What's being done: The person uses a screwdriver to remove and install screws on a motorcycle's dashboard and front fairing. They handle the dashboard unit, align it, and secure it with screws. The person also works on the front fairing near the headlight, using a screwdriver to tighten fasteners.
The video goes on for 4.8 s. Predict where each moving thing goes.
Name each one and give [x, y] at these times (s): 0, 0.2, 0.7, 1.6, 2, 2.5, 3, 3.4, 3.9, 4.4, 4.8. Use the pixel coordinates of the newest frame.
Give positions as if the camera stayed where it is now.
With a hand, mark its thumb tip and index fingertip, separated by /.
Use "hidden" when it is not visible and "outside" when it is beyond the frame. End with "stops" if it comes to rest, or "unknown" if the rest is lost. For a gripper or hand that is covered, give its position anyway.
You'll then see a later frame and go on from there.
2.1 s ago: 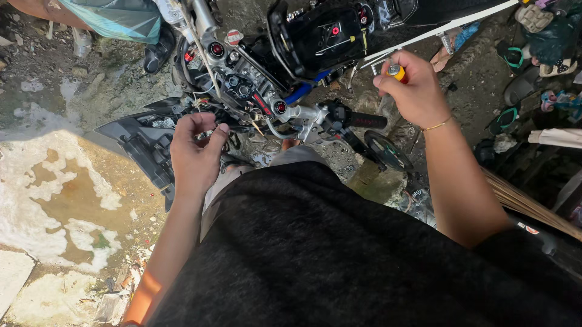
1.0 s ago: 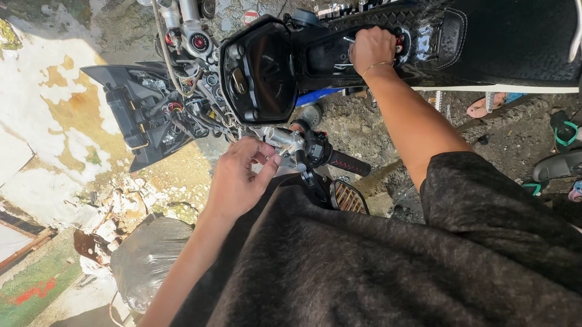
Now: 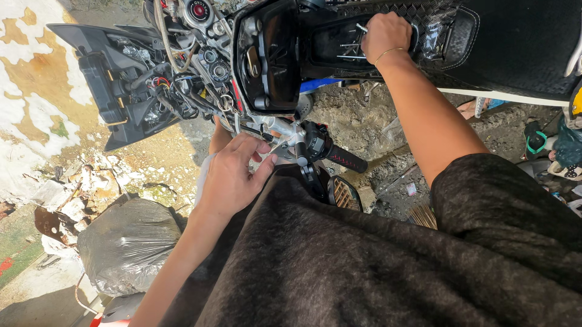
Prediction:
stubby red and yellow screwdriver: [364, 29] [383, 17] [405, 26] hidden hidden hidden hidden [396, 58] [393, 77] [396, 117] [393, 102]
small silver screw: hidden hidden hidden hidden hidden hidden hidden hidden [376, 53] [387, 99] [383, 107]
left hand: [274, 157]/[263, 152] [266, 159]/[256, 153] [270, 157]/[261, 152] [270, 162]/[259, 158] [270, 165]/[260, 159] [261, 172]/[251, 167] [257, 171]/[247, 164] [277, 166]/[267, 160] [295, 170]/[290, 162] [394, 115]/[403, 93] [367, 59]/[380, 31]
right hand: [367, 33]/[368, 25] [378, 22]/[381, 22] [398, 37]/[391, 39] [379, 47]/[380, 43] [379, 38]/[379, 36] [374, 43]/[380, 36] [366, 41]/[375, 43] [383, 40]/[384, 43] [388, 55]/[388, 60] [396, 99]/[384, 93] [395, 80]/[392, 83]

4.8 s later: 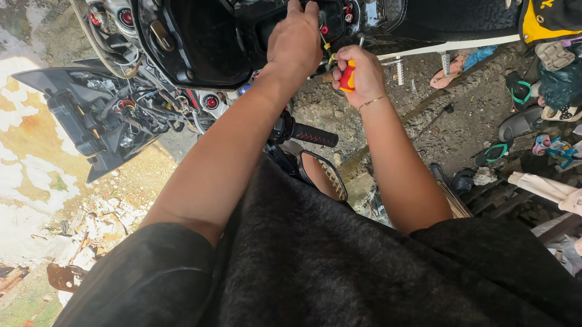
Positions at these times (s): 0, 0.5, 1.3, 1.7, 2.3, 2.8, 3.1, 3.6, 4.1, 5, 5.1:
stubby red and yellow screwdriver: [348, 74] [336, 91] [97, 208] [76, 215] [95, 245] [187, 256] [176, 264] outside outside outside outside
small silver screw: [323, 72] [315, 81] [92, 161] [68, 176] [74, 199] hidden hidden hidden outside outside outside
left hand: [311, 39]/[314, 10] [315, 82]/[314, 75] [77, 154]/[98, 156] [55, 171]/[74, 171] [62, 197]/[73, 193] [177, 249]/[181, 243] [196, 281]/[195, 273] outside/[247, 326] outside outside outside
right hand: [344, 53]/[342, 57] [316, 89]/[323, 82] [87, 213]/[69, 186] [60, 219]/[48, 195] [83, 259]/[80, 235] [189, 270]/[179, 250] [188, 275]/[177, 260] outside outside outside outside

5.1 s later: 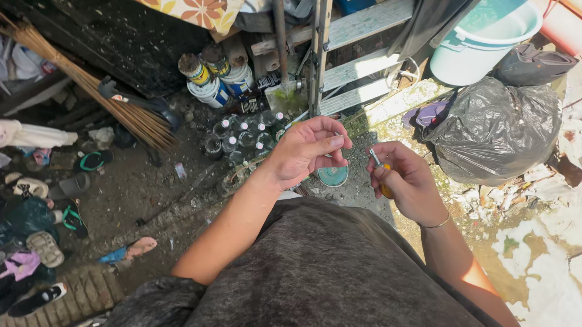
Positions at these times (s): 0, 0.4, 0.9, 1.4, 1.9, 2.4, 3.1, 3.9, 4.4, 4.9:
stubby red and yellow screwdriver: [384, 174] [364, 156] [340, 138] [382, 169] [422, 162] [320, 191] [328, 184] [442, 194] [453, 201] [439, 200]
small silver screw: [367, 134] [335, 119] [301, 105] [272, 108] [299, 143] [287, 166] [335, 173] [398, 183] [409, 187] [393, 187]
left hand: [336, 139]/[341, 133] [326, 125]/[342, 108] [289, 105]/[300, 100] [261, 110]/[270, 107] [289, 143]/[296, 144] [284, 157]/[279, 173] [286, 154]/[286, 161] [394, 186]/[391, 178] [404, 191]/[404, 182] [391, 194]/[393, 186]
right hand: [376, 168]/[369, 154] [345, 155]/[350, 132] [325, 136]/[330, 121] [368, 166]/[369, 159] [425, 175]/[415, 153] [316, 197]/[317, 179] [323, 189]/[326, 176] [434, 200]/[434, 186] [445, 209]/[442, 194] [429, 208]/[427, 193]

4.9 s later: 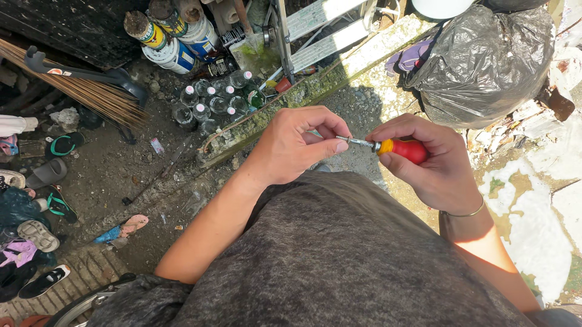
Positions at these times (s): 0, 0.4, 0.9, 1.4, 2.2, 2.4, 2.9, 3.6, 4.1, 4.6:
stubby red and yellow screwdriver: [390, 147] [362, 140] [336, 134] [382, 128] [313, 148] [297, 148] [306, 148] [293, 146] [334, 115] [338, 101]
small silver screw: [344, 138] [320, 129] [298, 122] [240, 108] [256, 135] [258, 135] [260, 135] [256, 133] [282, 120] [285, 101]
left hand: [342, 145]/[344, 137] [321, 134]/[322, 127] [295, 127]/[296, 122] [232, 111]/[236, 102] [245, 139]/[256, 132] [250, 137]/[261, 134] [252, 134]/[263, 132] [246, 127]/[255, 129] [272, 114]/[282, 118] [276, 90]/[288, 102]
right hand: [381, 157]/[377, 141] [349, 149]/[345, 132] [324, 143]/[324, 124] [368, 130]/[370, 115] [296, 151]/[293, 134] [285, 155]/[283, 138] [290, 156]/[288, 138] [283, 152]/[280, 135] [315, 117]/[319, 103] [322, 104]/[329, 87]

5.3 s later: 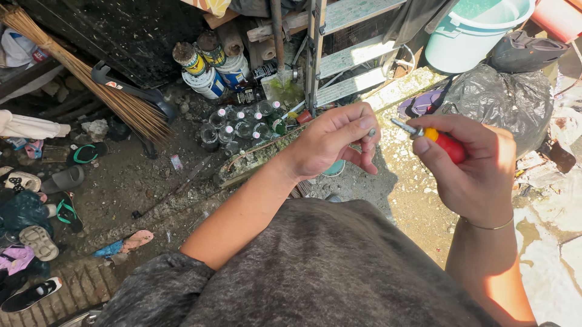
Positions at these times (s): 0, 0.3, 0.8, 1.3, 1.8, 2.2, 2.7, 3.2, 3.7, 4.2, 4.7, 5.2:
stubby red and yellow screwdriver: [432, 135] [429, 149] [434, 169] [439, 131] [430, 105] [413, 104] [412, 94] [416, 93] [394, 92] [377, 94] [388, 94] [369, 88]
small silver screw: [371, 133] [358, 146] [346, 143] [367, 150] [369, 143] [370, 137] [363, 138] [359, 130] [347, 126] [347, 130] [342, 135] [332, 132]
left hand: [368, 119]/[369, 140] [353, 135]/[350, 154] [337, 139]/[342, 147] [356, 150]/[364, 145] [359, 144]/[366, 138] [364, 143]/[376, 134] [355, 140]/[367, 133] [354, 137]/[366, 134] [341, 130]/[353, 124] [337, 132]/[348, 126] [337, 137]/[345, 133] [329, 137]/[340, 133]
right hand: [414, 135]/[416, 124] [418, 154]/[418, 136] [438, 182]/[434, 158] [453, 125]/[429, 127] [447, 84]/[424, 95] [423, 86]/[413, 97] [414, 78]/[405, 92] [408, 73]/[404, 84] [388, 84]/[386, 88] [377, 78]/[380, 85] [374, 80]/[377, 85] [363, 80]/[365, 84]

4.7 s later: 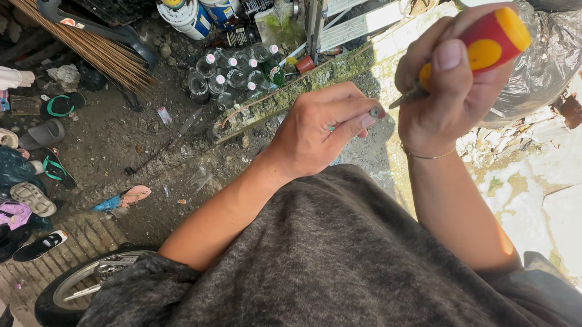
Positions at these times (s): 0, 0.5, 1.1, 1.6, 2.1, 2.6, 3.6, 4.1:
stubby red and yellow screwdriver: [452, 62] [426, 52] [401, 13] outside outside hidden outside outside
small silver screw: [374, 113] [362, 109] [339, 90] [279, 45] [219, 3] [51, 19] outside outside
left hand: [367, 116]/[378, 109] [358, 116]/[372, 110] [336, 99]/[348, 93] [278, 53]/[291, 39] [214, 23]/outside [41, 34]/outside outside outside
right hand: [437, 42]/[434, 46] [422, 41]/[419, 45] [389, 4]/[386, 13] outside unknown

